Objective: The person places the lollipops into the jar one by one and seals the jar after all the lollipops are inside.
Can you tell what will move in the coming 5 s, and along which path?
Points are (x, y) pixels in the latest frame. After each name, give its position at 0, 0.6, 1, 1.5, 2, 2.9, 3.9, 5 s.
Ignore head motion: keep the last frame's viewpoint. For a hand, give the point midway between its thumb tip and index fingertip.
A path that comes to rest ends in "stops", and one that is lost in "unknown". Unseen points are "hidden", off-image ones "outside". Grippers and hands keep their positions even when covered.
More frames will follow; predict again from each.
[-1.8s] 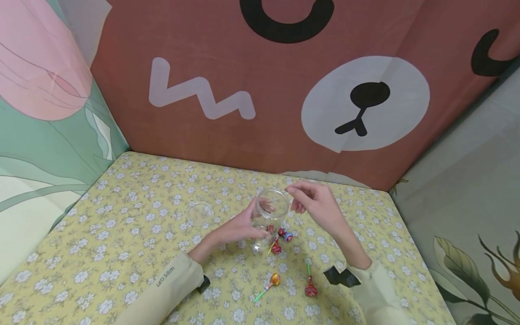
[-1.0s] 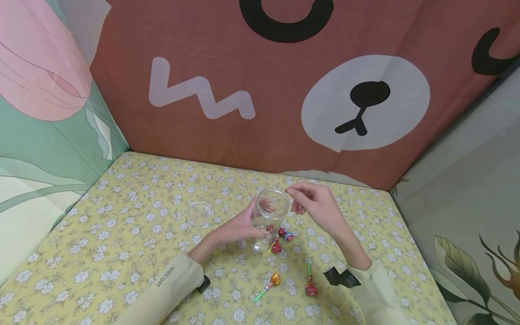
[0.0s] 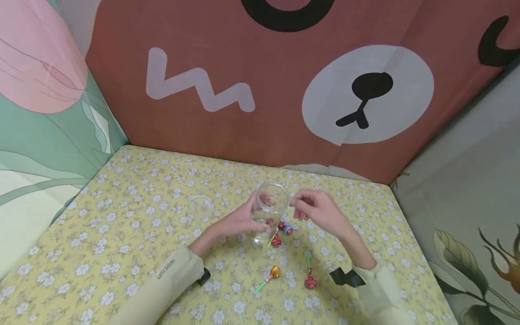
orange lollipop with green stick: (273, 274) (273, 274) (273, 274) (273, 274) (273, 270) (297, 214) (301, 180) (291, 179)
right hand: (293, 206) (294, 236) (287, 256) (279, 269) (278, 269) (304, 211) (307, 177) (297, 176)

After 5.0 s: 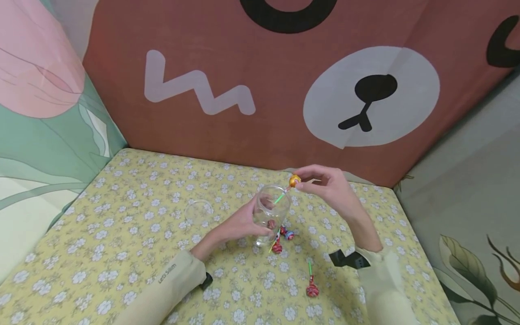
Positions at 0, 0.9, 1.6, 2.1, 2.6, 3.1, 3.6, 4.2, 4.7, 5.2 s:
orange lollipop with green stick: (292, 184) (280, 194) (260, 217) stops
right hand: (298, 181) (287, 188) (292, 184) (294, 189) (294, 197) (293, 206) (292, 213) (289, 223) (289, 235) (288, 237)

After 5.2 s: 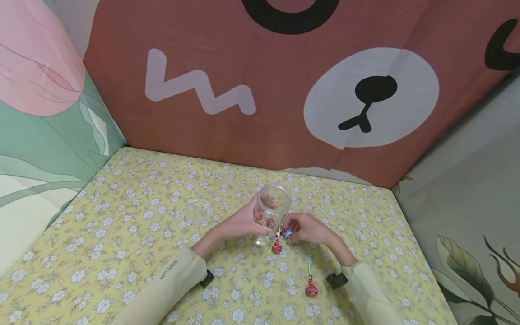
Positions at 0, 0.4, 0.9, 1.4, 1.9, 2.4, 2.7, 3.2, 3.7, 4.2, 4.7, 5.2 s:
blue and pink lollipop: (288, 234) (288, 234) (293, 217) (306, 198) (316, 184) (321, 173) (315, 173) (298, 179) (283, 200) (271, 232) stops
right hand: (287, 237) (287, 236) (293, 217) (309, 195) (322, 180) (327, 169) (320, 169) (302, 174) (291, 183) stops

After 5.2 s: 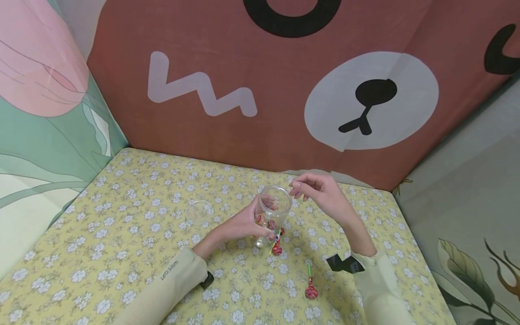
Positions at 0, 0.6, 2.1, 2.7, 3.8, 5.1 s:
orange lollipop with green stick: (259, 218) (259, 218) (252, 215) (253, 215) (253, 215) (251, 231)
red-pink wrapped lollipop: (277, 249) (277, 249) (277, 249) (277, 249) (276, 249) (286, 226)
right hand: (294, 187) (297, 189) (284, 238) (280, 248) (276, 253) (288, 228)

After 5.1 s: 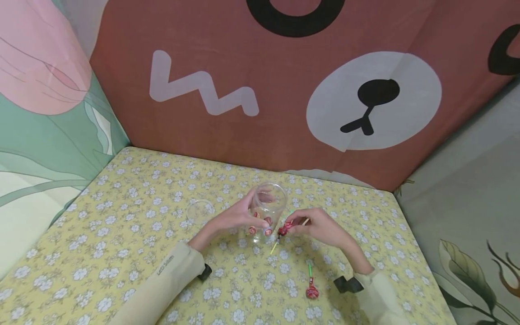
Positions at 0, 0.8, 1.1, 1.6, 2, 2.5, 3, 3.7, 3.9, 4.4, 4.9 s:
red-pink wrapped lollipop: (288, 226) (304, 194) (305, 188) (306, 179) (304, 174) (298, 171) (287, 176) (282, 181) (277, 184) (258, 213) (257, 213)
right hand: (289, 228) (306, 197) (308, 190) (312, 178) (309, 172) (303, 168) (292, 173) (285, 178) (284, 179) (292, 178) (298, 179)

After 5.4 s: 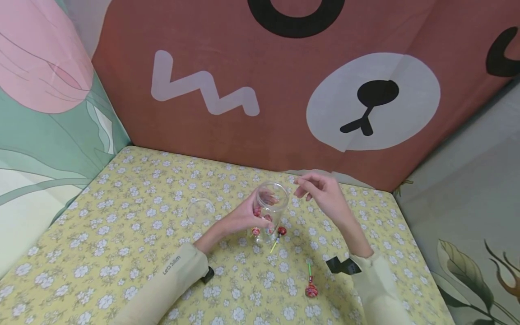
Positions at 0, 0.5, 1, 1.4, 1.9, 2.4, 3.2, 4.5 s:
dark red lollipop with yellow stick: (281, 232) (281, 232) (281, 232) (281, 232) (281, 232) (281, 232) (280, 233) (301, 202)
right hand: (299, 183) (297, 191) (294, 201) (293, 207) (291, 217) (286, 227) (281, 232) (304, 198)

